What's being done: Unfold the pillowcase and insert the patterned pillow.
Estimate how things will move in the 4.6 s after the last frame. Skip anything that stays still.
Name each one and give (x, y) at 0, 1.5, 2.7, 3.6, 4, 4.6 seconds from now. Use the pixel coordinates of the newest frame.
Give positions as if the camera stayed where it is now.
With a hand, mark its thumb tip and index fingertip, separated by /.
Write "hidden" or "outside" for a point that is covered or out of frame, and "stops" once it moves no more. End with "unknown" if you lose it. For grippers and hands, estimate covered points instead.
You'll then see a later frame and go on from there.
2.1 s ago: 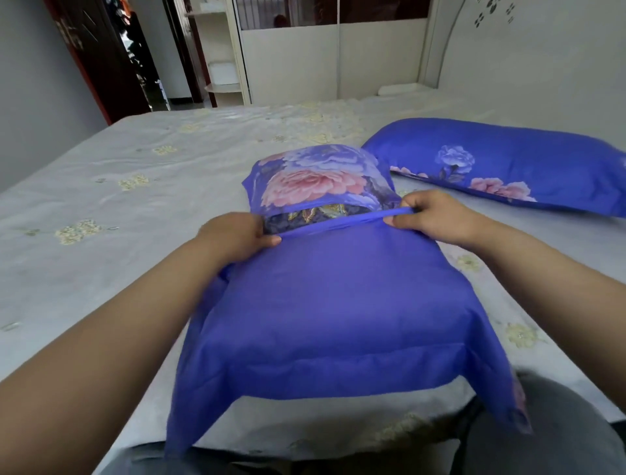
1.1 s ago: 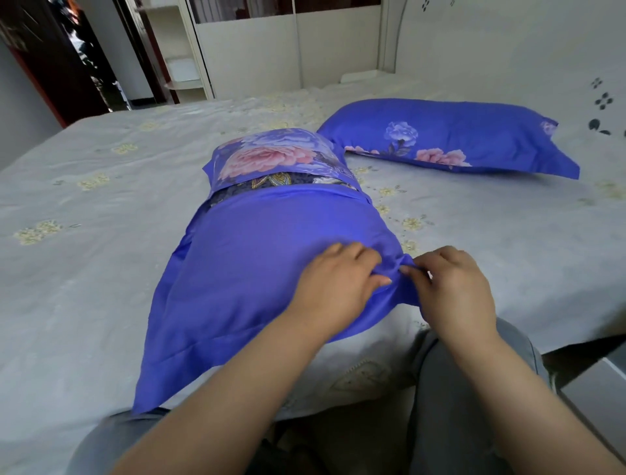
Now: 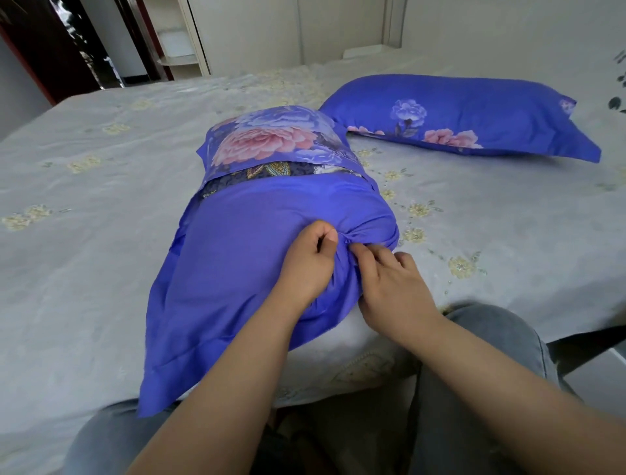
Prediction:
purple floral pillowcase: (274, 230) (279, 230) (303, 227) (299, 221) (303, 217) (297, 213)
dark patterned pillow: (274, 171) (288, 201) (280, 175) (275, 181) (274, 177) (273, 169)
left hand: (332, 233)/(336, 247) (347, 219)/(340, 233) (256, 245)/(249, 263) (264, 256)/(258, 279) (258, 275)/(233, 282) (237, 305)/(241, 290)
right hand: (369, 281)/(360, 247) (355, 215)/(360, 221) (253, 277)/(266, 263) (254, 274)/(264, 269) (253, 237)/(275, 251) (221, 242)/(238, 237)

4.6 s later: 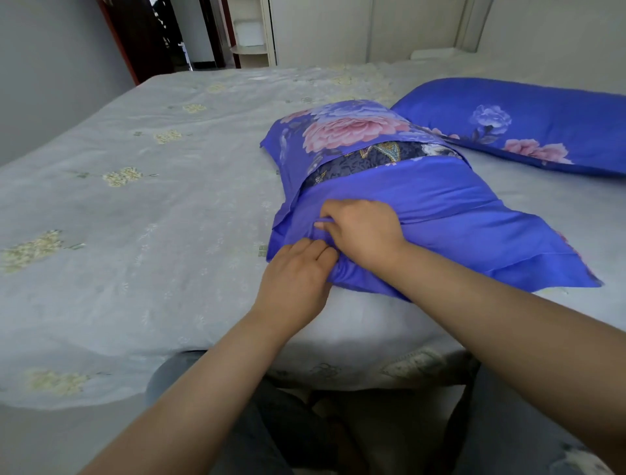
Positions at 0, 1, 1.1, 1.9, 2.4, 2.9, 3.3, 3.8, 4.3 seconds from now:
purple floral pillowcase: (391, 201) (346, 223) (351, 222) (322, 198) (325, 199) (332, 209) (363, 236) (391, 225) (395, 223)
dark patterned pillow: (377, 156) hidden hidden hidden (311, 143) hidden hidden hidden hidden
left hand: (319, 278)/(326, 265) (217, 289)/(215, 280) (210, 292)/(215, 280) (341, 322)/(325, 278) (336, 275)/(346, 278) (404, 314)/(394, 315) (409, 195)/(419, 195) (334, 191)/(317, 203) (337, 177)/(339, 174)
right hand: (316, 217)/(328, 216) (306, 168)/(345, 165) (340, 185)/(375, 174) (318, 172)/(341, 173) (326, 159)/(340, 171) (334, 158)/(366, 161) (383, 164)/(412, 163) (405, 148)/(429, 153) (441, 155)/(457, 162)

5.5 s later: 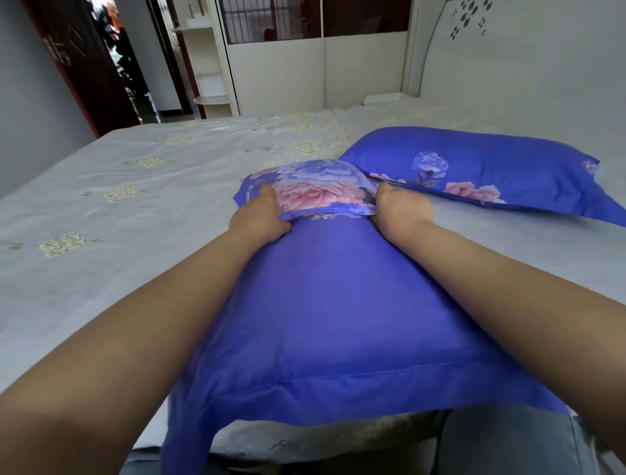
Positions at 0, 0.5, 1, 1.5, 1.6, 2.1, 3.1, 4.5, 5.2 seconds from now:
purple floral pillowcase: (333, 274) (333, 284) (330, 286) (336, 288) (337, 288) (334, 281) (337, 273) (334, 284) (329, 282)
left hand: (282, 221)/(270, 201) (293, 236)/(288, 222) (243, 248)/(245, 242) (244, 256)/(250, 240) (238, 260)/(246, 243) (245, 261)/(253, 239) (256, 232)/(259, 241) (250, 261)/(255, 258) (301, 240)/(291, 224)
right hand: (385, 202)/(385, 188) (354, 227)/(363, 205) (413, 223)/(419, 220) (415, 234)/(406, 222) (421, 232)/(411, 222) (404, 219)/(403, 215) (417, 223)/(412, 219) (414, 239)/(404, 224) (348, 231)/(345, 215)

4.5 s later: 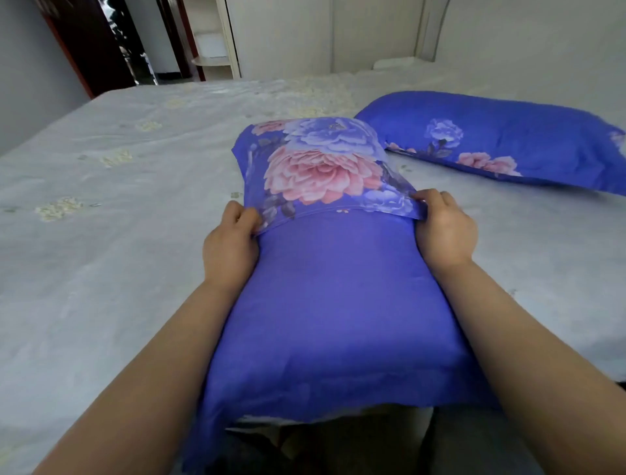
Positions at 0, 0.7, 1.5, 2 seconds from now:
purple floral pillowcase: (337, 255) (332, 254) (273, 149) (239, 161)
left hand: (250, 228)/(255, 226) (304, 208)/(293, 191) (250, 54)/(248, 45) (249, 177)/(260, 170)
right hand: (424, 210)/(414, 194) (354, 200)/(351, 184) (325, 180)/(327, 172) (306, 200)/(303, 207)

